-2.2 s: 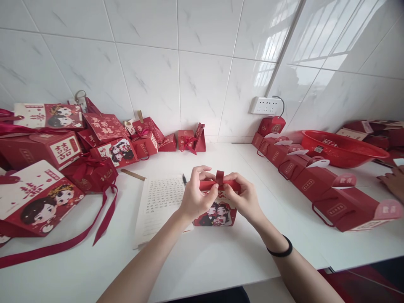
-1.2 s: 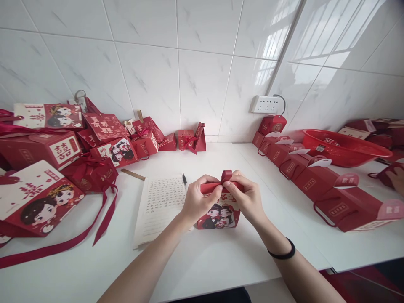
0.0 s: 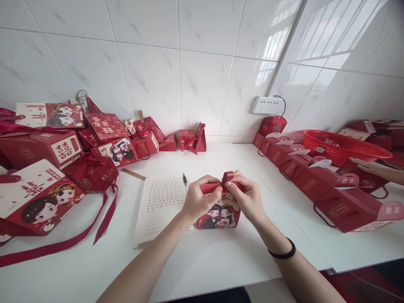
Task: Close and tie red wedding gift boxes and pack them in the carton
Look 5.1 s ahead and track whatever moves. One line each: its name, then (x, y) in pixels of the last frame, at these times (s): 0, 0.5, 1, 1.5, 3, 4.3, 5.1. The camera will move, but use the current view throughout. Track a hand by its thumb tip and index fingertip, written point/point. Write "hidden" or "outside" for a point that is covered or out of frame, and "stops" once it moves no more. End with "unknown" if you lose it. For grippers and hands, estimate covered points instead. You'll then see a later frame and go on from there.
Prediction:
red gift box with bride in white and groom: (218, 210) (218, 210) (219, 213) (220, 221) (223, 258) stops
left hand: (222, 188)/(222, 189) (222, 189)/(222, 189) (223, 191)/(225, 188) (221, 191)/(223, 195) (224, 216)/(226, 209) (223, 212)/(222, 215) (223, 216)/(223, 219)
right hand: (226, 181)/(223, 186) (226, 182)/(223, 187) (226, 184)/(226, 190) (223, 188)/(225, 190) (229, 208)/(223, 204) (232, 191)/(225, 195) (234, 196)/(227, 199)

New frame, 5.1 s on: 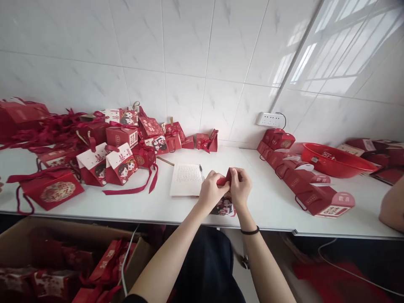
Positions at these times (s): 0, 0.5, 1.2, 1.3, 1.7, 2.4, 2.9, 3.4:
red gift box with bride in white and groom: (224, 200) (227, 197) (227, 197) (227, 198) (227, 196) (226, 198) (219, 202) (175, 254)
left hand: (226, 183)/(226, 183) (227, 184)/(226, 185) (228, 184)/(227, 185) (228, 184)/(227, 185) (226, 184)/(225, 179) (222, 180)/(218, 179) (214, 193)/(214, 189) (162, 245)/(166, 232)
right hand: (234, 168)/(230, 173) (234, 169)/(230, 173) (232, 169)/(230, 173) (232, 169)/(229, 173) (234, 169)/(230, 170) (230, 181)/(231, 181) (248, 172)/(234, 168) (200, 229)/(194, 229)

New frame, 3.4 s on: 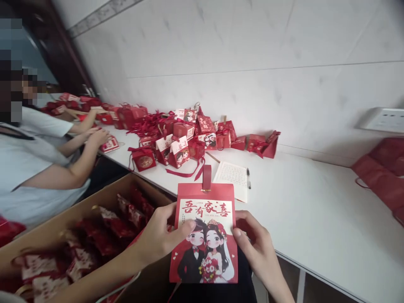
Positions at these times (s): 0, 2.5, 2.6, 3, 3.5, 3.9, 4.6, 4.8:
red gift box with bride in white and groom: (205, 235) (156, 222) (156, 221) (94, 217) (118, 205) (133, 197) (128, 195) (127, 195)
left hand: (195, 221)/(200, 213) (142, 218)/(151, 218) (138, 219)/(148, 217) (95, 203)/(100, 207) unknown
right hand: (232, 226)/(226, 223) (194, 239)/(193, 244) (195, 239)/(194, 244) (196, 237)/(194, 243) (193, 232)/(192, 241) (191, 230)/(190, 239) (250, 179)/(248, 181) (249, 171)/(250, 170)

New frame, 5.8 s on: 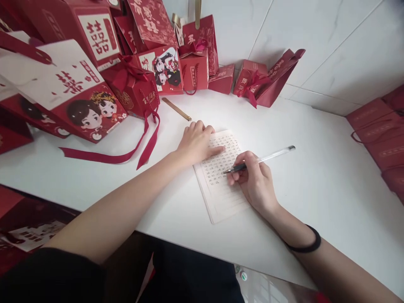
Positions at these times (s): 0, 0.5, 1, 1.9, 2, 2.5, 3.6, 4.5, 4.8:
red and cream gift box with cartoon couple: (73, 93) (73, 93) (73, 93) (73, 93) (73, 93) (73, 93) (146, 69) (245, 163) (244, 166)
clear pen with black grip: (259, 160) (271, 167) (268, 166) (254, 166) (253, 164) (253, 164) (253, 164) hidden hidden
lined notebook with handwriting: (222, 177) (222, 176) (222, 175) (244, 207) stops
left hand: (222, 148)/(213, 134) (223, 150)/(214, 135) (223, 150)/(214, 135) (221, 153)/(217, 140) (220, 151)/(217, 139) (152, 113)/(158, 98) unknown
right hand: (244, 149)/(237, 166) (228, 170)/(240, 181) (230, 171)/(243, 180) (256, 149)/(245, 142) (257, 149)/(249, 137) (271, 148)/(263, 147) (282, 142)/(268, 141) (278, 150)/(288, 132) (273, 149)/(289, 131)

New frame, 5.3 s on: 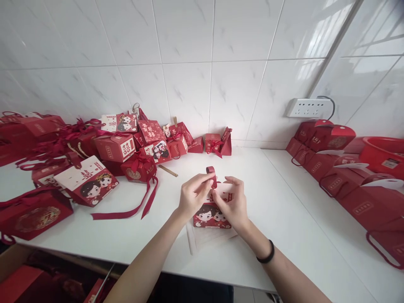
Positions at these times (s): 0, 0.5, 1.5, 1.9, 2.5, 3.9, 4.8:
red and cream gift box with cartoon couple: (213, 208) (212, 208) (212, 209) (212, 209) (212, 209) (212, 209) (206, 200)
left hand: (211, 181)/(216, 176) (213, 185)/(216, 180) (213, 186)/(217, 183) (213, 188)/(214, 185) (213, 187)/(220, 185) (209, 190)/(219, 181) (196, 194)/(197, 188)
right hand: (214, 189)/(225, 179) (217, 191)/(219, 185) (218, 193)/(217, 184) (218, 193)/(218, 187) (218, 191)/(218, 186) (222, 190)/(216, 189) (241, 176)/(228, 171)

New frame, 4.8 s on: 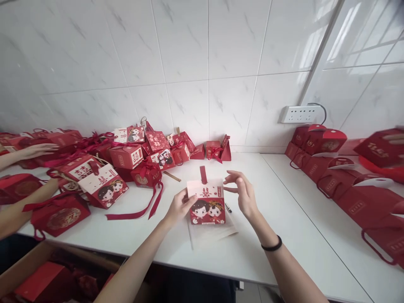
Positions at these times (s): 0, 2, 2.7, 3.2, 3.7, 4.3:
red and cream gift box with cartoon couple: (206, 202) hidden outside outside (47, 286) hidden
clear pen with black grip: (227, 207) hidden hidden (217, 203) (219, 190) (225, 198)

